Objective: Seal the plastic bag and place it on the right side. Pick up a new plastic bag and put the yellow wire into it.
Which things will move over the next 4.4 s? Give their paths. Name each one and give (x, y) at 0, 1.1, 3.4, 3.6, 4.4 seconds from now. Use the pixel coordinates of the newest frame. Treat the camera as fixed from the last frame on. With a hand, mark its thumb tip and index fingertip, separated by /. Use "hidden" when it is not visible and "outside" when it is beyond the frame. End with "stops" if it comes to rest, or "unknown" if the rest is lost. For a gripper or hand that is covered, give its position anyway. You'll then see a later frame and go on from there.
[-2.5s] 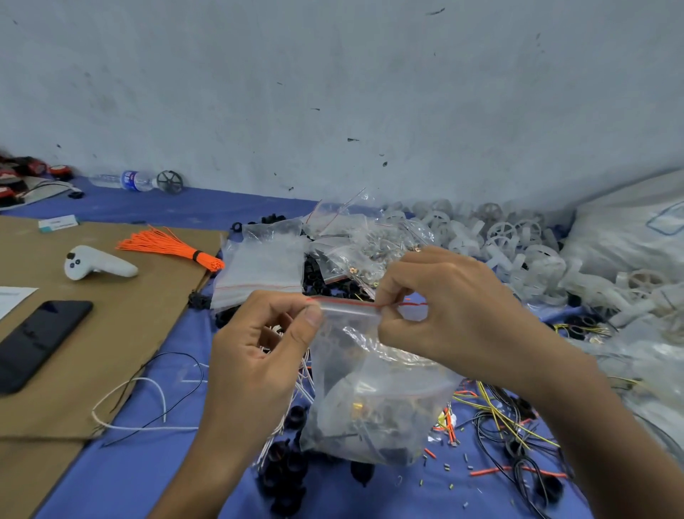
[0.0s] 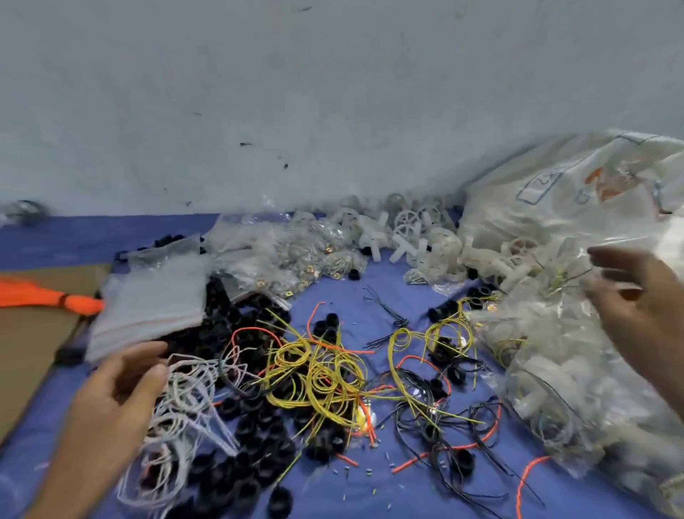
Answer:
clear zip bag with red seal: (152, 303) (156, 289) (266, 356) (238, 309) (230, 343)
left hand: (172, 363)/(171, 347) (147, 309)/(152, 310) (240, 352)/(259, 313) (223, 330)/(222, 296) (227, 338)/(224, 338)
right hand: (584, 275)/(586, 249) (319, 388)/(313, 375) (292, 428)/(258, 406) (306, 401)/(292, 400) (360, 311)/(348, 303)

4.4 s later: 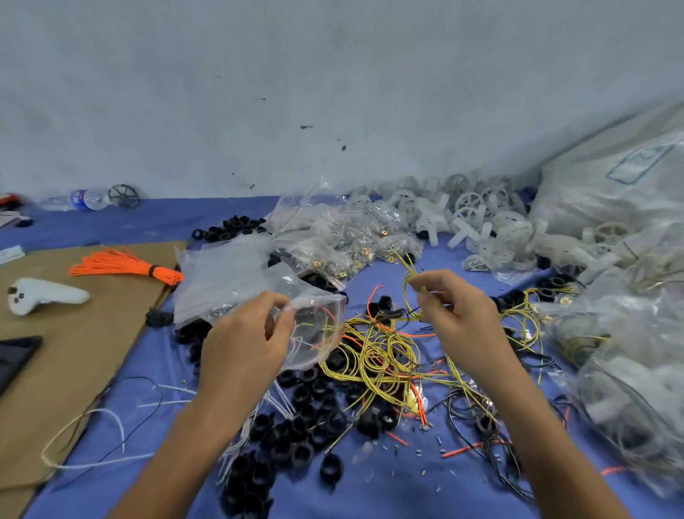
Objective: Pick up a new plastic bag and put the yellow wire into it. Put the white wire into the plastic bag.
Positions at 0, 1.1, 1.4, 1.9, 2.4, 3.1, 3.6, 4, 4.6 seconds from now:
clear zip bag with red seal: (294, 316) (328, 337) (312, 339) (320, 348) (331, 353) (318, 368) (339, 330) (342, 347) (350, 332)
coiled yellow wire: (411, 287) (323, 317) (293, 327) (295, 332) (283, 347) (266, 368) hidden hidden hidden
coiled black wire: hidden hidden hidden (417, 339) (460, 289) hidden hidden hidden hidden
left hand: (291, 311)/(288, 311) (329, 372)/(358, 331) (281, 308)/(292, 281) (282, 321)/(298, 294) (307, 324)/(318, 300) (343, 391)/(366, 341) (300, 300)/(312, 276) (311, 316)/(322, 293) (317, 305)/(326, 279)
right hand: (420, 294)/(408, 285) (316, 320)/(307, 317) (365, 335)/(346, 333) (420, 342)/(409, 338) (454, 300)/(434, 277) unknown

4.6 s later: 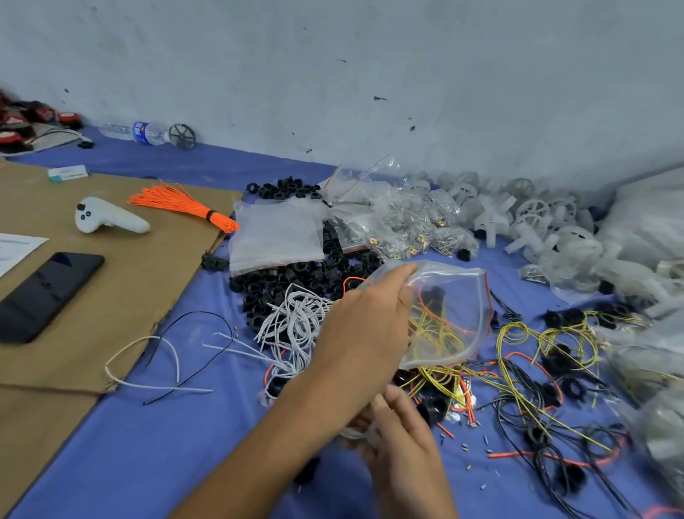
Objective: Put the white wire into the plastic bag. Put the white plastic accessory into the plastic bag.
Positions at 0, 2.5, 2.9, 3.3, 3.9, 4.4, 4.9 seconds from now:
clear zip bag with red seal: (438, 315) hidden hidden (444, 358) (418, 357) (449, 375) (385, 226)
coiled yellow wire: hidden hidden hidden (391, 323) (379, 335) (378, 323) (351, 285)
white plastic spool: (572, 257) (576, 244) (572, 247) (571, 495) (447, 386) (445, 387) (381, 258)
right hand: (354, 378)/(341, 375) (541, 244)/(546, 239) (583, 227)/(585, 230) (563, 470)/(564, 467) unknown

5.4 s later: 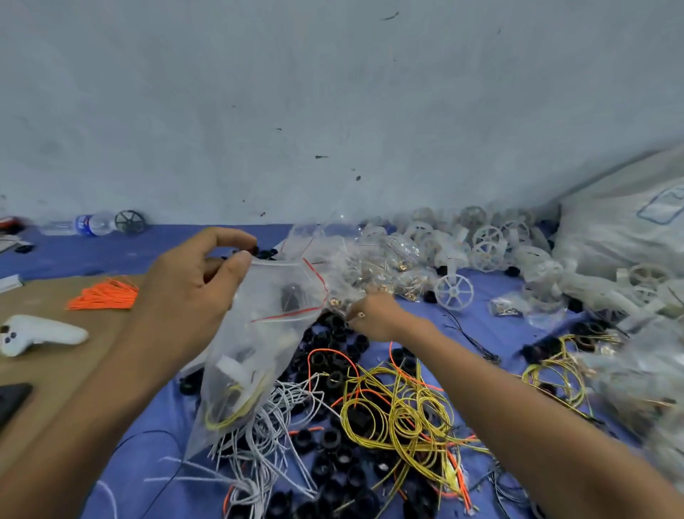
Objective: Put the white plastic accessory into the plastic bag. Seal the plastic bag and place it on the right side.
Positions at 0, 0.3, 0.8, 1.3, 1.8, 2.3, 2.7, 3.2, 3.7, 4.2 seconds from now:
clear zip bag with red seal: (256, 342) (264, 337) (368, 400) (365, 407) (346, 400) (343, 449) (348, 432) (404, 442) (443, 435) (450, 478)
coiled yellow wire: (230, 412) (243, 405) (344, 483) (331, 492) (317, 496) (305, 510) outside (396, 512) (402, 489) outside
white plastic spool: (251, 364) (257, 362) (360, 417) (359, 432) (340, 438) (344, 457) (331, 475) (425, 486) (448, 487) (466, 508)
small packet of metal hardware: (347, 294) (353, 289) (434, 282) (518, 272) (436, 359) (379, 409) (383, 417) (388, 428) (435, 420) hidden
left hand: (247, 252)/(258, 249) (251, 233)/(257, 226) (345, 296)/(358, 275) (354, 292)/(368, 288) (322, 294)/(336, 281) (355, 331)/(373, 316) (308, 398)/(327, 355) (326, 390)/(330, 382) (359, 362)/(359, 346) (386, 385)/(387, 375)
right hand: (352, 320)/(349, 321) (347, 312)/(358, 315) (465, 294)/(454, 278) (644, 270)/(558, 237) (434, 342)/(472, 353) (363, 380)/(338, 392) (411, 328)/(397, 335) (447, 340)/(428, 331) (509, 289)/(519, 329) (379, 384)/(371, 364)

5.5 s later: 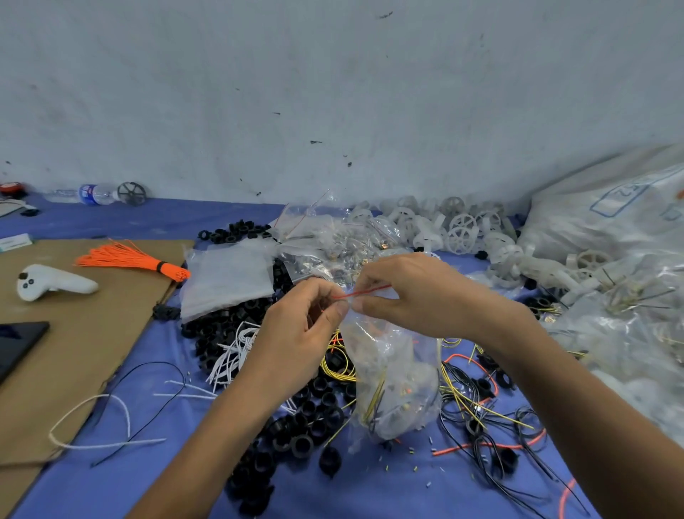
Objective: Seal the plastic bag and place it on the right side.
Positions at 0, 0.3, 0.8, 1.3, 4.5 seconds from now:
clear zip bag with red seal: (391, 369) (385, 363) (366, 365) (364, 362) (602, 335)
coiled yellow wire: (374, 401) (366, 402) (334, 393) (332, 395) hidden
white plastic spool: (401, 391) (391, 391) (365, 405) (362, 403) hidden
small packet of metal hardware: (393, 358) (387, 356) (366, 359) (365, 356) hidden
left hand: (345, 303)/(347, 308) (337, 298)/(338, 302) (316, 293)/(318, 295) (317, 295)/(316, 303) unknown
right hand: (349, 300)/(357, 297) (370, 298)/(386, 299) (417, 300)/(427, 304) (418, 294)/(417, 291) unknown

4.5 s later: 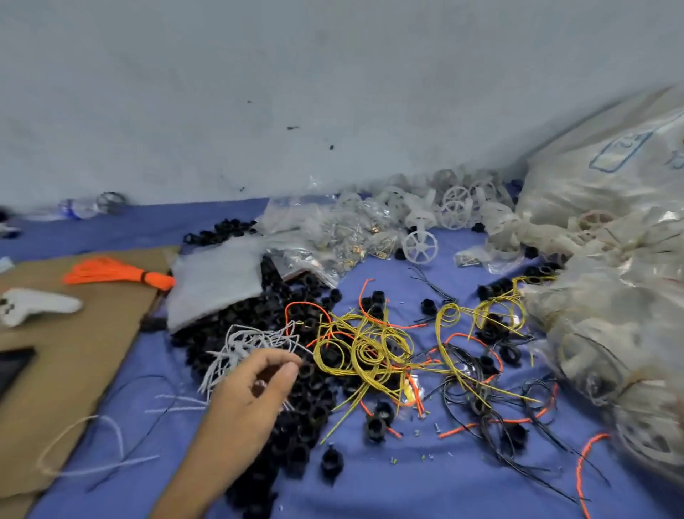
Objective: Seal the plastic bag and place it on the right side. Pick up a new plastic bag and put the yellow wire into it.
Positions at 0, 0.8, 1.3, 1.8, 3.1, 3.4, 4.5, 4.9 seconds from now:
clear zip bag with red seal: (216, 280) (247, 298) (273, 314) (332, 384) (333, 346) (327, 339) (357, 358) (363, 341)
looped yellow wire: (457, 348) (457, 348) (457, 348) (457, 348) (457, 348) (448, 344) (366, 355) (361, 342)

